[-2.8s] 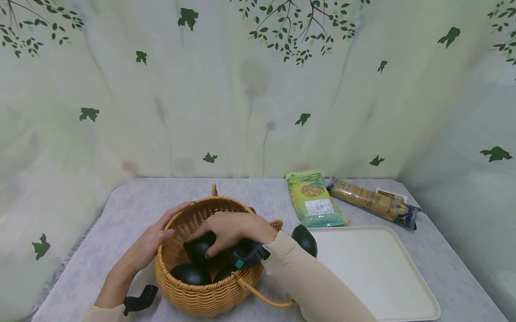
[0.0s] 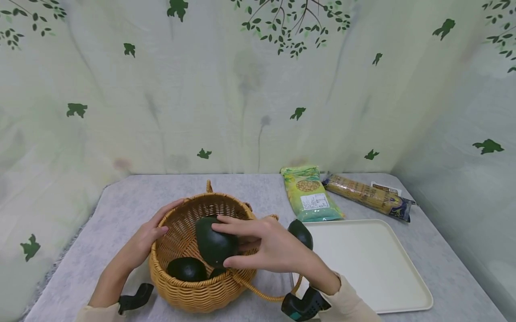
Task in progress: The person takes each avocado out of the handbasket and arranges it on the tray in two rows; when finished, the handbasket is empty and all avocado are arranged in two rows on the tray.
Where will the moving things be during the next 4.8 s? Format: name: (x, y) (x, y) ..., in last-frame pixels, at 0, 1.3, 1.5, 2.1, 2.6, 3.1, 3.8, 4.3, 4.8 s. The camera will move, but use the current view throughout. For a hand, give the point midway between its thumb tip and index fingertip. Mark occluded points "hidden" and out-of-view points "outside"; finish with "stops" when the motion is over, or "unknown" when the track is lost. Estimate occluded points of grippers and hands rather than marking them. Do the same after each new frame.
dark green avocado: (216, 241) (256, 236) (266, 233) (295, 223) (311, 223) (321, 226) (324, 233) stops
right hand: (212, 245) (259, 239) (269, 235) (295, 227) (310, 226) (317, 226) (319, 232) stops

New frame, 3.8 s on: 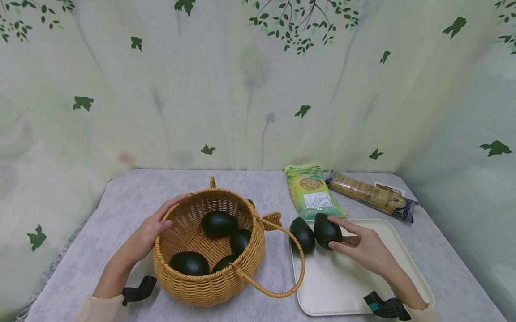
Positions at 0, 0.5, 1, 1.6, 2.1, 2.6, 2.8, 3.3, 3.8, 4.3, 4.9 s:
right hand: (321, 231) (319, 235) (320, 234) (321, 236) (322, 231) (318, 222) (313, 220) (301, 214) (282, 206) (264, 207) (241, 209)

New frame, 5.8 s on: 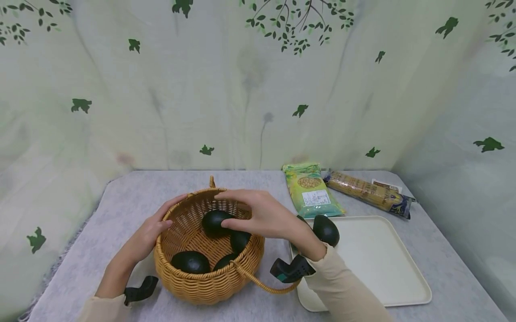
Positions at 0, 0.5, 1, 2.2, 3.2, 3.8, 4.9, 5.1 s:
dark green avocado: (219, 224) (219, 224) (219, 224) (219, 224) (220, 229) (221, 235) stops
right hand: (211, 212) (200, 217) (194, 214) (187, 214) (192, 218) (196, 226) (198, 235) (198, 235)

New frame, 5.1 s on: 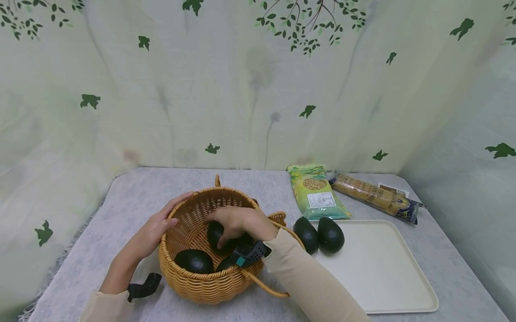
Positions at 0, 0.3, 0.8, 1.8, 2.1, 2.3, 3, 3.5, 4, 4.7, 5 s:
dark green avocado: (222, 235) (222, 236) (220, 238) (211, 236) (209, 234) (208, 233) (212, 229) (220, 227) (224, 226) (242, 221) (253, 219)
right hand: (203, 233) (203, 234) (204, 235) (194, 233) (193, 232) (193, 231) (199, 228) (208, 225) (213, 222) (234, 216) (244, 215)

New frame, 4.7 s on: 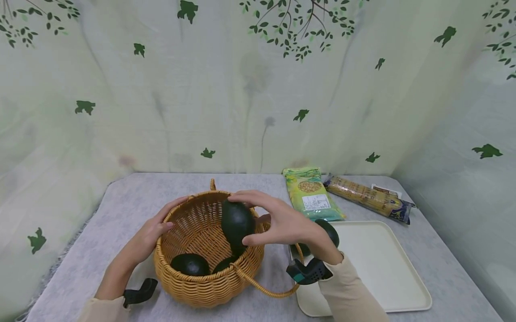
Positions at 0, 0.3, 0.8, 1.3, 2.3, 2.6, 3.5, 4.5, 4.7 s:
dark green avocado: (238, 224) (248, 221) (272, 219) (289, 217) (326, 215) (335, 215) (350, 223) (349, 234) (349, 235)
right hand: (229, 219) (239, 218) (263, 216) (282, 213) (319, 211) (328, 213) (340, 220) (340, 228) (340, 227)

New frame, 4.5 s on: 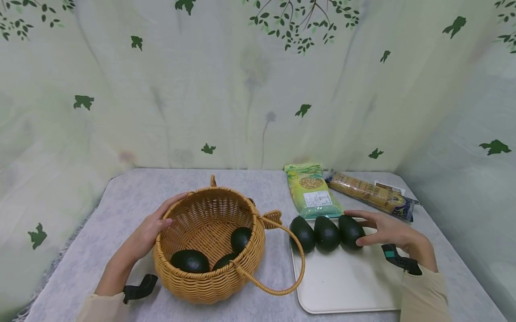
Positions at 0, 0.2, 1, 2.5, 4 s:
right hand: (342, 225) (342, 225) (343, 210) (277, 193) (202, 219)

